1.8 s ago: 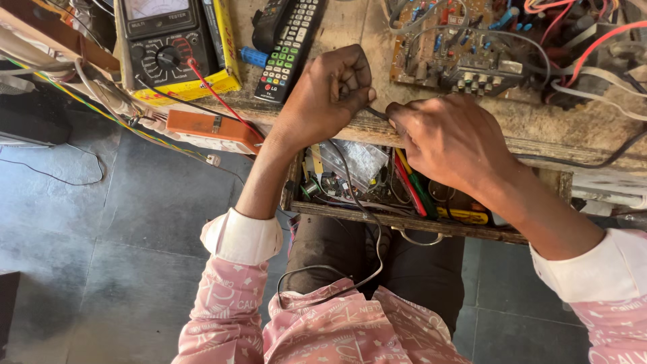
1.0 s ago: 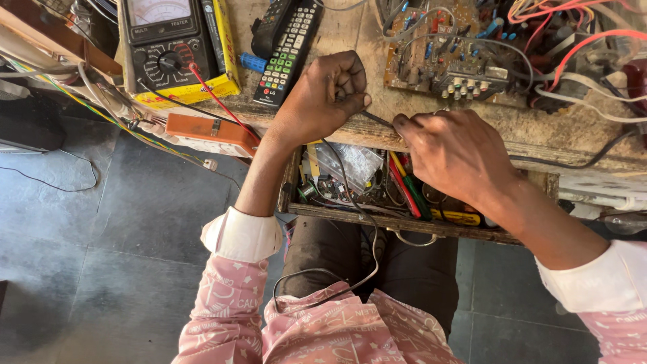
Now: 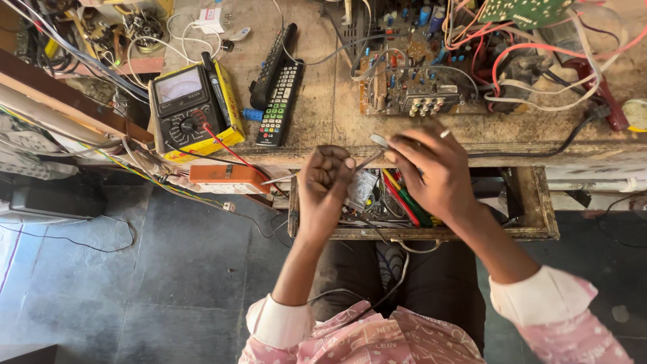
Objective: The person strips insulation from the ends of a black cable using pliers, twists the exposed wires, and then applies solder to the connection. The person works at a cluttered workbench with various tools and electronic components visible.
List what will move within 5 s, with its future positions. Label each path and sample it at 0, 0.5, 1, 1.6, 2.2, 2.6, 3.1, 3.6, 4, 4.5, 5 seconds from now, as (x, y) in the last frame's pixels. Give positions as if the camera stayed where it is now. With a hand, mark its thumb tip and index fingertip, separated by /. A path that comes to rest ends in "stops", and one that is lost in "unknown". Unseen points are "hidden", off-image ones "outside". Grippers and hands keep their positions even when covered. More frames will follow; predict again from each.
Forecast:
thin black cable: (368, 161) (395, 191) (394, 202) (395, 211) (400, 211) (410, 220) (407, 217) (412, 222) (403, 226) stops
orange-handled blade cutter: (381, 142) (389, 163) (396, 184) stops
left hand: (352, 162)/(348, 156) (389, 195)/(388, 188) (388, 206)/(390, 207) (386, 213)/(388, 217) (397, 214)/(395, 216) (408, 226)/(404, 217) (404, 226)/(401, 220) (401, 227)/(405, 215) (398, 226)/(398, 214) (397, 228)/(395, 217) (388, 226)/(393, 218)
right hand: (391, 152)/(391, 139) (401, 184)/(399, 180) (401, 206)/(407, 194) (412, 209)/(407, 210) (412, 209)/(406, 204) (421, 217)/(417, 212) (418, 218)/(413, 210) (421, 229)/(417, 217) (409, 232)/(408, 223) stops

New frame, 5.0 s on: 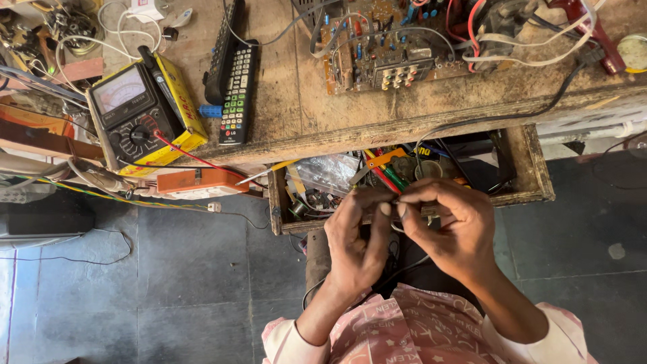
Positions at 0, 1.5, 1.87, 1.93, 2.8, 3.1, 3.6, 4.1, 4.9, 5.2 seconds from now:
left hand: (382, 207)/(385, 198) (382, 210)/(387, 211) (393, 217)/(392, 208) (391, 217)/(392, 209) (383, 214)/(386, 213) (375, 214)/(382, 202) (383, 210)/(385, 212) (386, 207)/(388, 207) (385, 208)/(384, 206) (391, 213)/(384, 211)
right hand: (405, 209)/(404, 200) (405, 214)/(401, 211) (406, 215)/(405, 209) (406, 216)/(405, 210) (403, 215)/(401, 214) (401, 210)/(399, 209) (401, 212)/(397, 208) (403, 209)/(400, 208) (404, 198)/(394, 197) (400, 206)/(391, 204)

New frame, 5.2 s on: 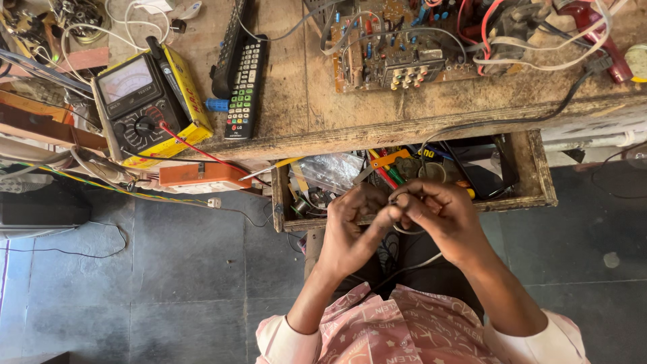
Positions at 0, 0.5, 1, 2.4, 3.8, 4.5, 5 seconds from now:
thin black cable: (395, 204) (395, 211) (396, 202) (396, 218) (385, 220) (386, 220) (390, 217)
left hand: (397, 211)/(389, 208) (390, 213)/(391, 222) (393, 204)/(382, 216) (402, 229)/(391, 223) (381, 221)/(387, 218) (380, 219)/(391, 215) (381, 217)/(391, 224)
right hand: (404, 204)/(395, 203) (398, 221)/(393, 210) (396, 209)/(396, 202) (405, 210)/(400, 205) (395, 221)/(393, 212) (396, 222)/(391, 211) (399, 214)/(396, 208)

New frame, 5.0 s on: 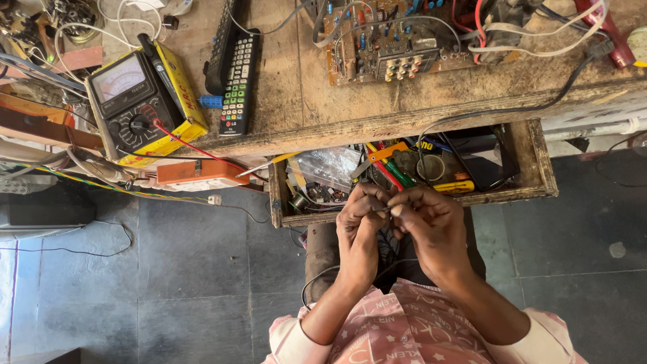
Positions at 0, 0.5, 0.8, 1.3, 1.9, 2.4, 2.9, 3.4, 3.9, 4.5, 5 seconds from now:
thin black cable: (387, 212) (396, 213) (396, 212) (403, 207) (424, 218) (424, 236) (429, 244) (424, 234) (404, 230) (344, 227) (346, 232)
wooden tool drawer: (411, 175) (411, 175) (411, 175) (411, 175) (411, 175) (411, 175) (411, 175) (411, 175) (411, 175) (400, 178) (405, 197)
left hand: (378, 213)/(388, 219) (390, 217)/(394, 214) (390, 217)/(392, 216) (401, 210)/(395, 224) (429, 234)/(411, 248) (427, 234)/(410, 259) (430, 252)/(421, 259) (430, 249)/(411, 268) (408, 238)/(403, 238) (343, 234)/(339, 257) (345, 241)/(349, 261)
right hand: (396, 209)/(394, 203) (399, 203)/(396, 199) (414, 193)/(402, 189) (414, 205)/(397, 204) (439, 187)/(428, 201) (422, 230)/(408, 236) (433, 222)/(419, 247) (431, 207)/(422, 227) (412, 215)/(388, 221) (381, 229)/(379, 208) (390, 261)/(386, 245)

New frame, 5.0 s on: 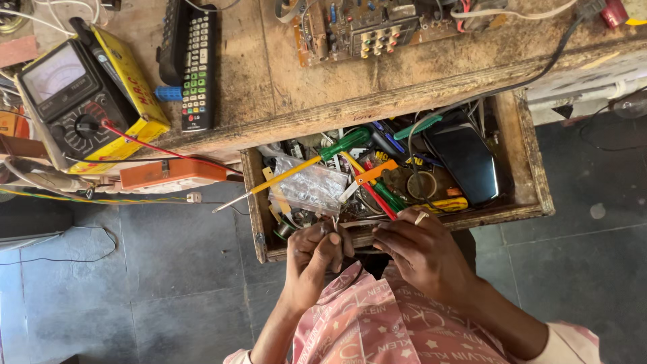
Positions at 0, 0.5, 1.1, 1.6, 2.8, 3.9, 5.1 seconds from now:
thin black cable: (335, 224) (329, 218) (354, 189) (358, 184) (365, 155) (380, 125) (347, 126)
green-handled wire stripper pliers: (430, 120) (430, 120) (464, 140) (492, 134) (445, 156) (394, 142) (372, 143)
left hand: (333, 235)/(340, 255) (328, 228)/(343, 238) (356, 194)/(365, 208) (356, 192)/(367, 181) (378, 161)/(379, 160) (383, 139)/(369, 136) (376, 140)/(340, 167)
right hand: (383, 250)/(377, 234) (391, 161)/(399, 140) (467, 164)/(466, 158) (571, 185)/(582, 174) (449, 196)/(419, 150) (398, 159)/(399, 143) (385, 162)/(395, 141)

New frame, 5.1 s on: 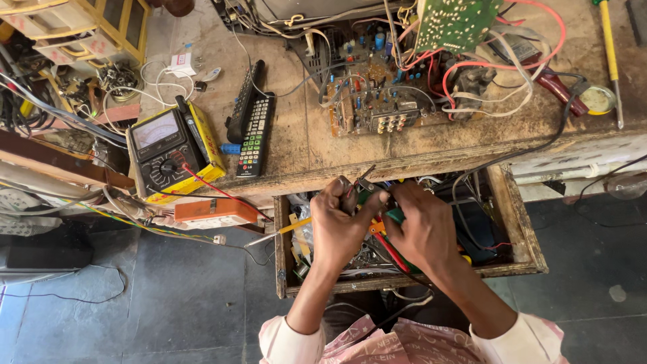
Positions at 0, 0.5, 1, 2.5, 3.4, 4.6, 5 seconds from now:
thin black cable: (358, 181) (346, 200) (372, 221) (403, 233) (393, 225) (392, 227) (392, 239)
green-handled wire stripper pliers: (378, 198) (394, 209) (415, 212) (441, 238) (417, 244) (414, 246) (411, 247)
left hand: (380, 194)/(350, 213) (373, 213)/(359, 214) (383, 240)/(376, 221) (398, 236)/(398, 238) (393, 231)/(394, 225) (396, 231)/(395, 228) (407, 241)/(379, 260)
right hand: (388, 215)/(397, 198) (378, 216)/(389, 196) (388, 222)/(395, 213) (413, 240)/(418, 228) (414, 256)/(418, 227) (418, 260)/(420, 232) (412, 261)/(414, 235)

